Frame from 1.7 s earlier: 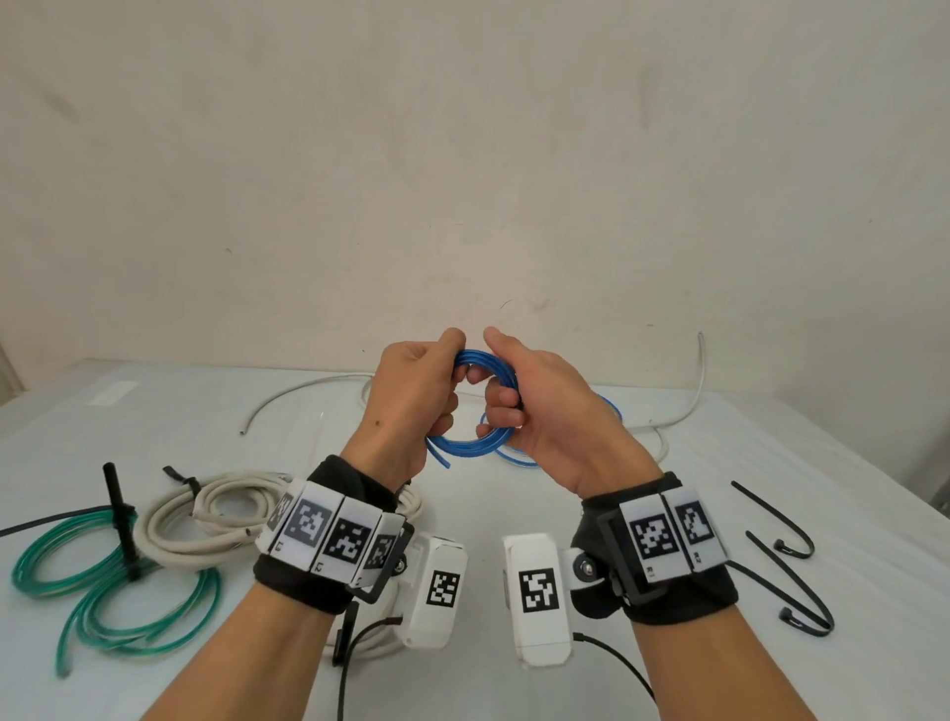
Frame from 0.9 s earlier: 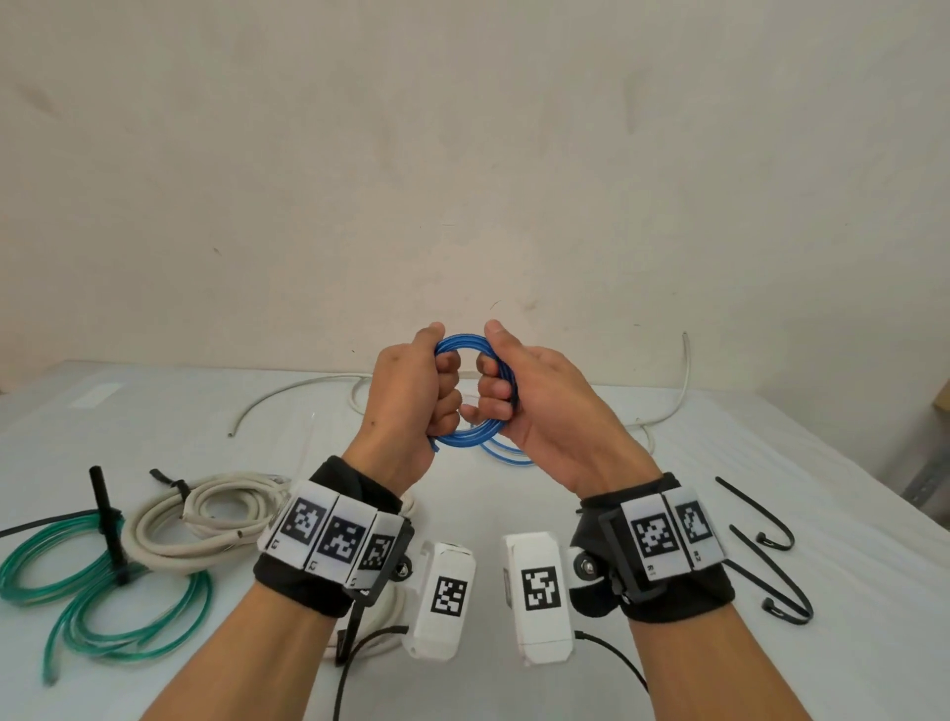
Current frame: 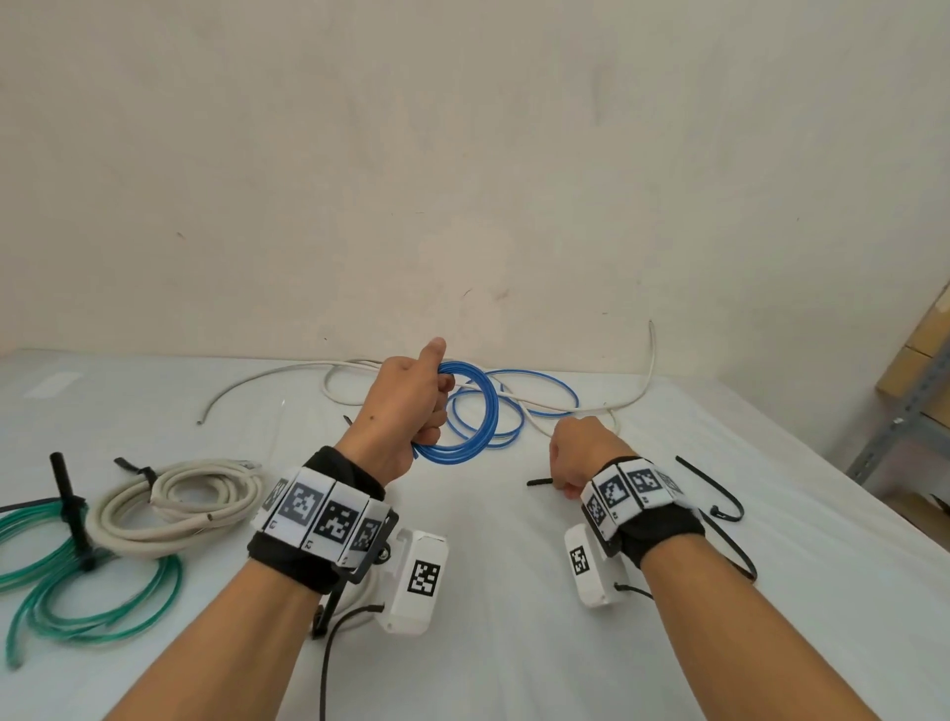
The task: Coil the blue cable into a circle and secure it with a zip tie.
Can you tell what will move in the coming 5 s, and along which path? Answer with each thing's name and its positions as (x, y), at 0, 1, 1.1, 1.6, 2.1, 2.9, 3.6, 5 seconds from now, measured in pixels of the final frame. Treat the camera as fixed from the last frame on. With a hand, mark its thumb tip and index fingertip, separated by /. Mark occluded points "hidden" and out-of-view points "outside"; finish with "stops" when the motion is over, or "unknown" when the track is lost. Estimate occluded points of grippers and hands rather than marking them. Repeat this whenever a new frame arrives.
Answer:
blue cable coil: (453, 412) (443, 403) (441, 407) (436, 403) (434, 409) (428, 417) (412, 417) (424, 404)
black zip tie: (546, 482) (474, 372) (468, 375) (473, 346) (463, 364) (464, 375) (451, 371) (463, 368)
left hand: (439, 340)/(440, 384) (416, 340)/(435, 379) (422, 343)/(425, 377) (427, 340)/(432, 359) (431, 340)/(432, 365) (444, 342)/(448, 369) (438, 346)/(441, 369) (438, 347)/(453, 361)
right hand: (564, 471)/(556, 464) (449, 358)/(476, 352) (446, 373)/(469, 364) (474, 334)/(474, 315) (460, 319)/(454, 309) (452, 325)/(449, 321) (448, 325)/(439, 335) (446, 334)/(452, 326)

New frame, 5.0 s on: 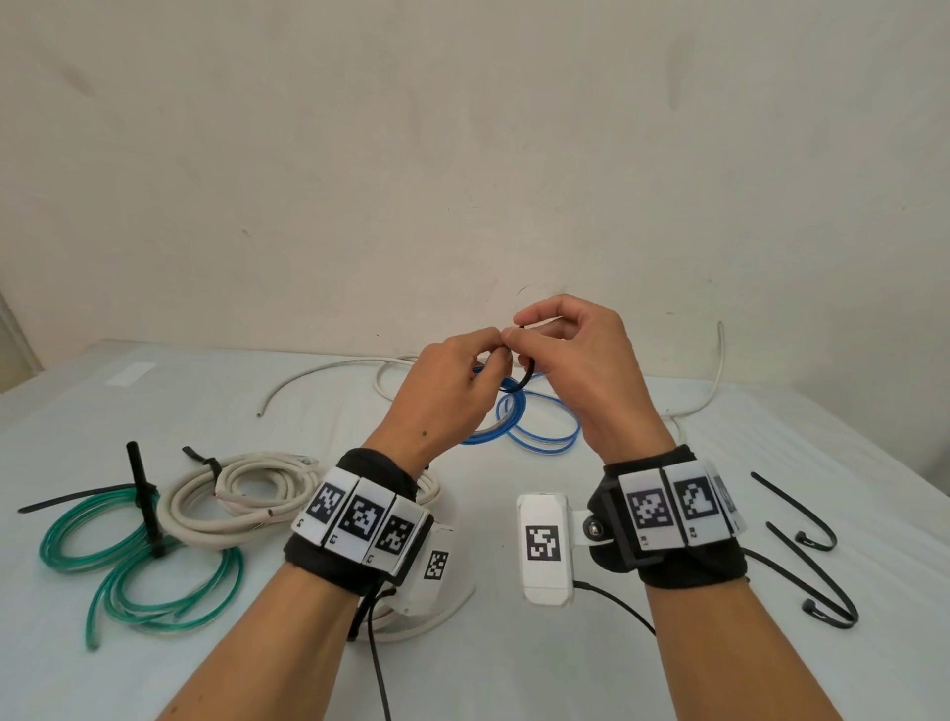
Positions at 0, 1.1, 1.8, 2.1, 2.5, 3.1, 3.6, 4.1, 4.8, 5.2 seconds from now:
blue cable coil: (484, 407) (489, 418) (500, 433) (505, 423) (518, 438) (493, 420) (494, 419) (452, 373) (345, 384) (344, 438)
black zip tie: (525, 370) (511, 368) (507, 368) (515, 358) (528, 337) (485, 323) (487, 321) (412, 285) (356, 326) (361, 398)
left hand: (500, 347)/(515, 362) (506, 337)/(511, 361) (495, 368)/(518, 392) (501, 350)/(516, 376) (514, 369)/(531, 391) (499, 362)/(514, 370) (495, 367)/(497, 374) (441, 334)/(441, 333) (317, 376)/(328, 375) (356, 419)/(322, 434)
right hand: (509, 333)/(516, 325) (517, 315)/(512, 316) (528, 297)/(524, 301) (509, 331)/(506, 336) (533, 301)/(528, 301) (501, 296)/(496, 297) (501, 295)/(496, 296) (479, 371)/(477, 380) (476, 361)/(475, 386) (479, 368)/(478, 390)

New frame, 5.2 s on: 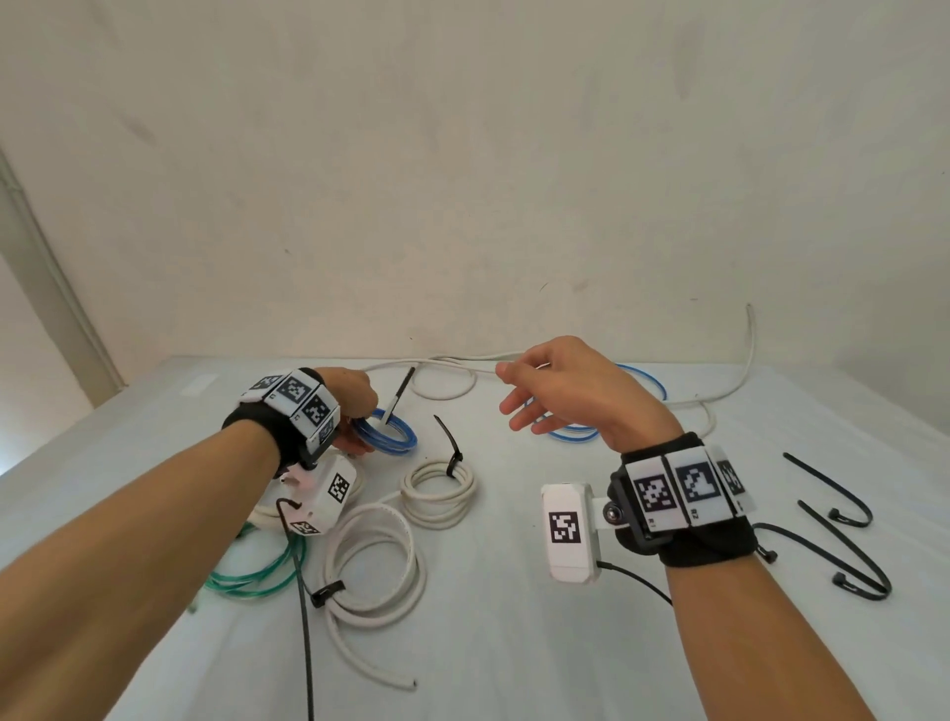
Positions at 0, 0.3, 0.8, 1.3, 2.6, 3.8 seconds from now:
blue cable coil: (384, 433) (385, 441) (393, 456) stops
black zip tie: (398, 395) (394, 394) (386, 416) stops
blue cable: (598, 409) (598, 409) (598, 409) (600, 395) hidden (759, 316)
left hand: (395, 416)/(365, 431) (393, 421)/(366, 430) (424, 357)/(416, 378) (508, 375)/(507, 398) (558, 313)/(581, 348) (477, 336)/(499, 352)
right hand: (502, 363)/(503, 383) (506, 361)/(507, 381) (567, 369)/(557, 380) (562, 455)/(567, 436) (593, 243)/(548, 298) (645, 192)/(598, 224)

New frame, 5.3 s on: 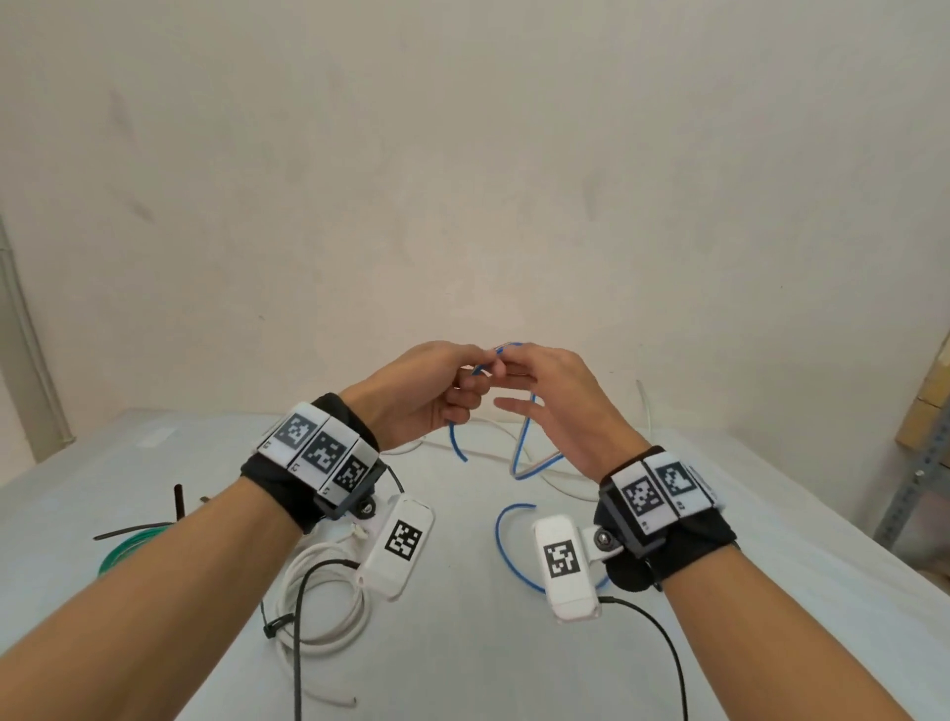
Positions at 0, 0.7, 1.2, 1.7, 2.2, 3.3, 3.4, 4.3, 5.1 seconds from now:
blue cable: (521, 446) (490, 436) (498, 447) (506, 457) (492, 455) (488, 442) (488, 433) (440, 393) (471, 429)
left hand: (492, 361)/(499, 376) (460, 364)/(472, 358) (461, 388)/(473, 416) (481, 362)/(466, 384) (468, 329)/(468, 355) (481, 338)/(480, 343) (478, 339)/(476, 345) (454, 349)/(457, 357) (498, 400)/(522, 448)
right hand: (503, 353)/(490, 371) (463, 435)/(488, 460) (515, 344)/(529, 370) (542, 363)/(524, 373) (502, 361)/(485, 386) (485, 419)/(462, 413) (484, 426)/(461, 411) (479, 390)/(475, 430) (524, 344)/(522, 365)

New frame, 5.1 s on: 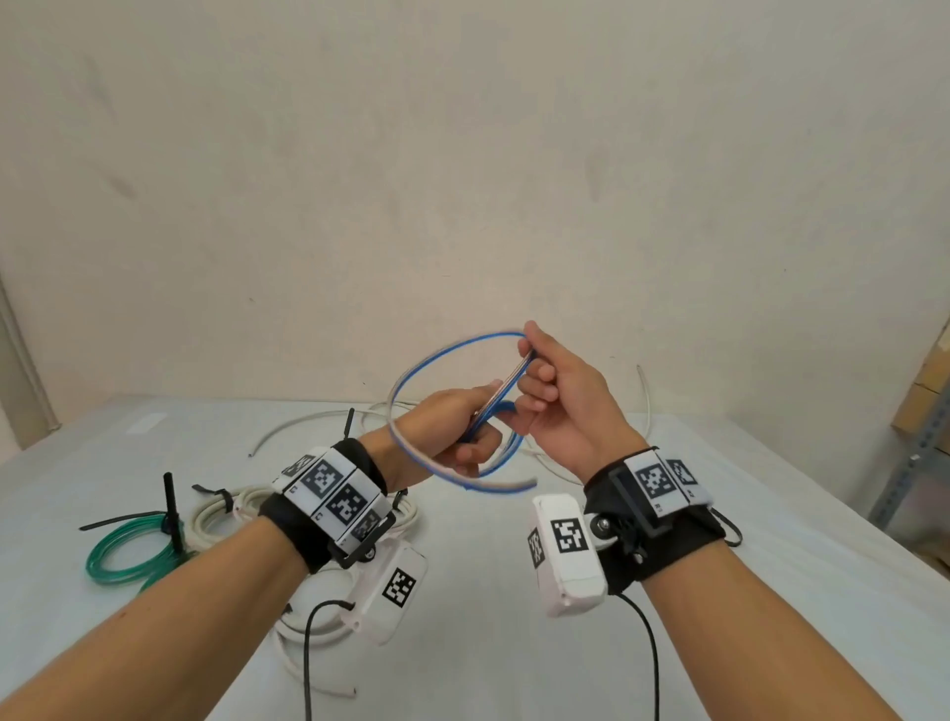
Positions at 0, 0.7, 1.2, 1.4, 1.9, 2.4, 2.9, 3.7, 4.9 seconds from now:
blue cable: (472, 415) (481, 424) (484, 405) (493, 400) (508, 388) (538, 362) (525, 382) (493, 421) (495, 438)
left hand: (501, 385)/(524, 434) (468, 356)/(460, 387) (476, 338)/(472, 371) (474, 331)/(476, 367) (503, 373)/(507, 382) (491, 405)/(498, 466) (486, 355)/(505, 363) (487, 363)/(490, 397) (491, 370)/(481, 406)
right hand: (527, 326)/(525, 348) (529, 383)/(537, 428) (512, 347)/(483, 377) (517, 343)/(503, 370) (537, 337)/(537, 368) (577, 329)/(568, 355) (546, 343)/(548, 373) (501, 400)/(506, 370) (504, 393)/(500, 412)

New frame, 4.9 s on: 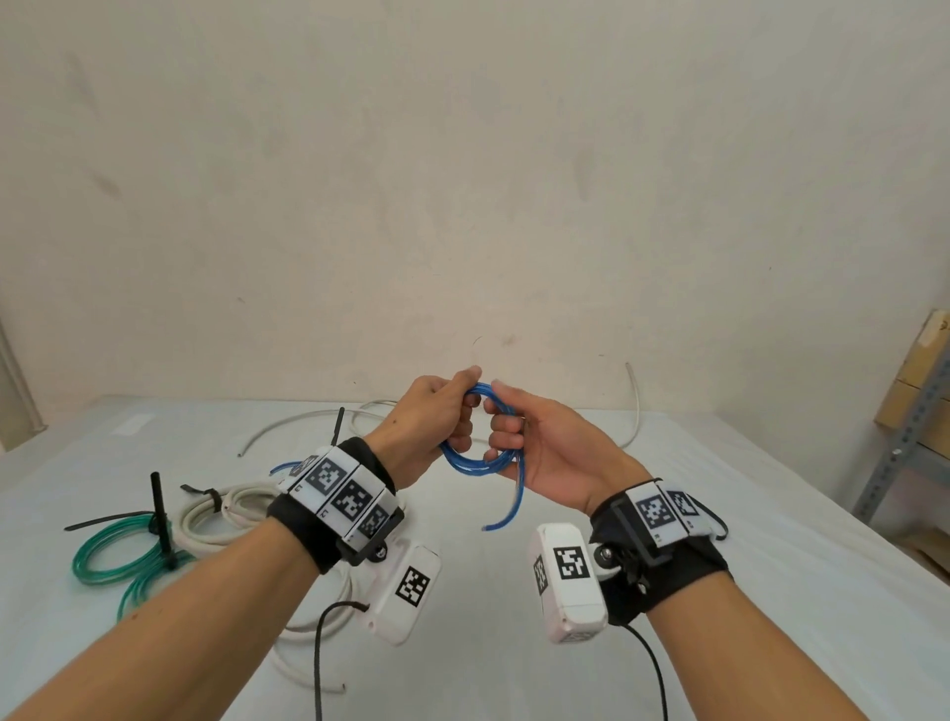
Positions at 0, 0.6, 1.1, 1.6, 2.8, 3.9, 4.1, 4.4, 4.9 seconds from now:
blue cable: (482, 434) (500, 416) (496, 399) (504, 378) (478, 416) (497, 433) (500, 434) (499, 452) (500, 451)
left hand: (478, 367)/(469, 403) (480, 397)/(495, 410) (458, 384)/(489, 381) (486, 368)/(516, 402) (442, 361)/(458, 402) (487, 391)/(488, 410) (492, 382)/(495, 410) (493, 399)/(496, 428) (495, 403)/(508, 427)
right hand: (491, 390)/(488, 409) (521, 372)/(518, 397) (524, 359)/(520, 385) (540, 362)/(531, 382) (501, 360)/(478, 396) (509, 364)/(513, 397) (514, 362)/(516, 391) (516, 377)/(507, 407) (530, 386)/(518, 403)

